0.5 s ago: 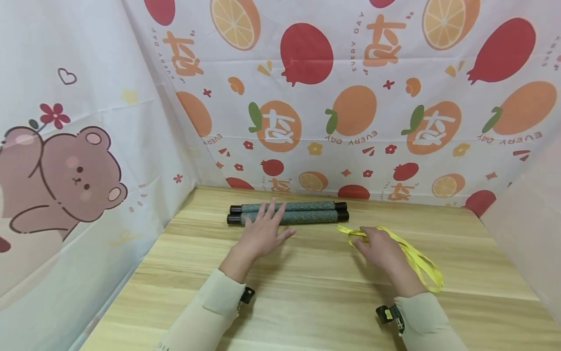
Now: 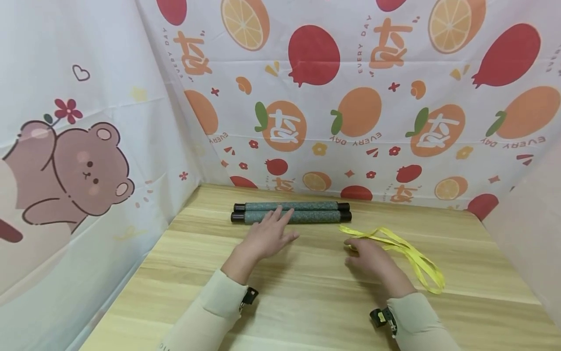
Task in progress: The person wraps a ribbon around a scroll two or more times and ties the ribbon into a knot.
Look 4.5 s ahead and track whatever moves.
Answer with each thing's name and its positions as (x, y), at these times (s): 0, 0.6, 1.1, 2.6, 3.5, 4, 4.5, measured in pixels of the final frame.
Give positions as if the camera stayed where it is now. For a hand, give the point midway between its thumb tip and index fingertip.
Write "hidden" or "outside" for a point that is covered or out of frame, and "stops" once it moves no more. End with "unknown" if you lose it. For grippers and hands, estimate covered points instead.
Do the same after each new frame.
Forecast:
yellow ribbon: (403, 248) (398, 253) (395, 254) (324, 253) (326, 245) (327, 245) (327, 257)
left hand: (281, 223) (307, 246) (321, 263) (233, 241) (192, 229) (185, 225) (199, 238)
right hand: (331, 251) (317, 262) (308, 265) (368, 272) (404, 266) (415, 262) (415, 269)

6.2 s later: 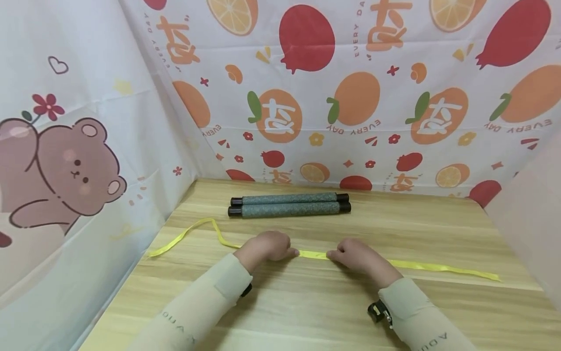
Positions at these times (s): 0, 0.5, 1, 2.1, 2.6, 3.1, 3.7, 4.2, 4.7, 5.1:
right hand: (322, 260) (324, 259) (334, 262) (336, 264) (329, 231) (307, 207) (295, 207) (295, 207) (295, 211) (295, 216)

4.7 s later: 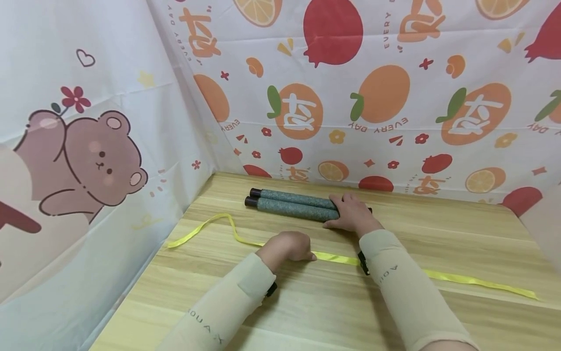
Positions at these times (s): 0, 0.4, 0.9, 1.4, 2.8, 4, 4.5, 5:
green double-roller scroll: (307, 207) (307, 209) (308, 212) (308, 210) (311, 199) (326, 217) (338, 239) (338, 250)
left hand: (296, 261) (295, 260) (295, 261) (296, 259) (294, 176) (315, 193) (334, 214) (331, 204)
right hand: (312, 211) (312, 216) (312, 221) (312, 221) (317, 230) (320, 251) (315, 260) (314, 270)

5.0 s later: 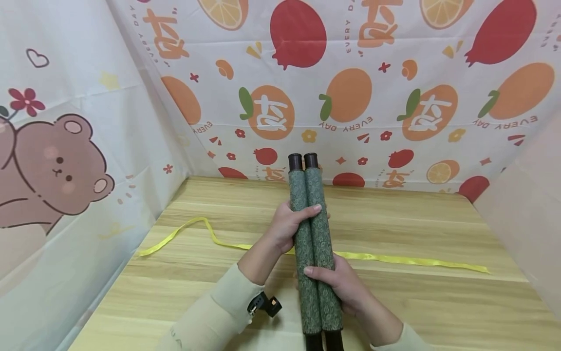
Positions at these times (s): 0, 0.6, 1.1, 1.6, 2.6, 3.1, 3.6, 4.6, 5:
green double-roller scroll: (312, 244) (311, 249) (317, 250) (323, 249) (321, 250) (322, 252) stops
left hand: (304, 201) (297, 194) (307, 208) (311, 218) (305, 222) (305, 222) (305, 223) (305, 229) (305, 233)
right hand: (291, 265) (289, 269) (295, 256) (301, 249) (304, 240) (312, 234) (311, 235) (311, 240) (312, 244)

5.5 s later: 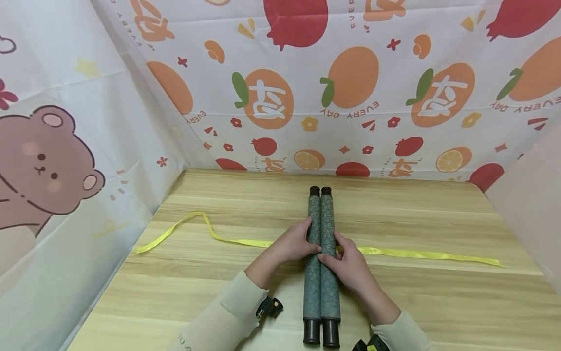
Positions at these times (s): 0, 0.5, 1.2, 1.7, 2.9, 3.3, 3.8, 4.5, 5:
left hand: (303, 231) (303, 232) (302, 232) (286, 237) (269, 251) (269, 252) (274, 244) (268, 210) (266, 201)
right hand: (313, 242) (314, 243) (314, 242) (319, 239) (345, 250) (346, 256) (346, 254) (359, 243) (368, 229)

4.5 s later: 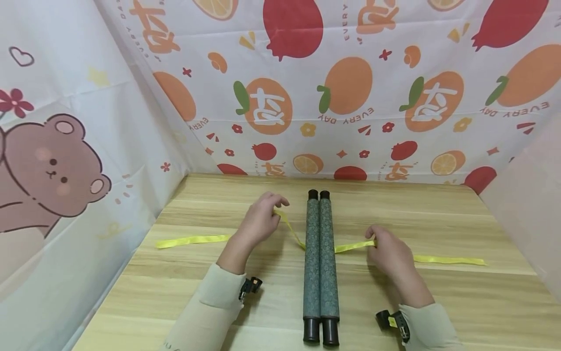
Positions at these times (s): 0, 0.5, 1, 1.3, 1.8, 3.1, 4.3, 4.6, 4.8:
yellow ribbon: (303, 247) (304, 247) (305, 251) (306, 251) (305, 245) (326, 231) (325, 223) stops
left hand: (268, 211) (266, 202) (271, 203) (275, 202) (289, 203) (320, 217) (313, 209) stops
right hand: (356, 243) (365, 229) (368, 225) (363, 219) (350, 211) (318, 211) (315, 214) (321, 212) (323, 210)

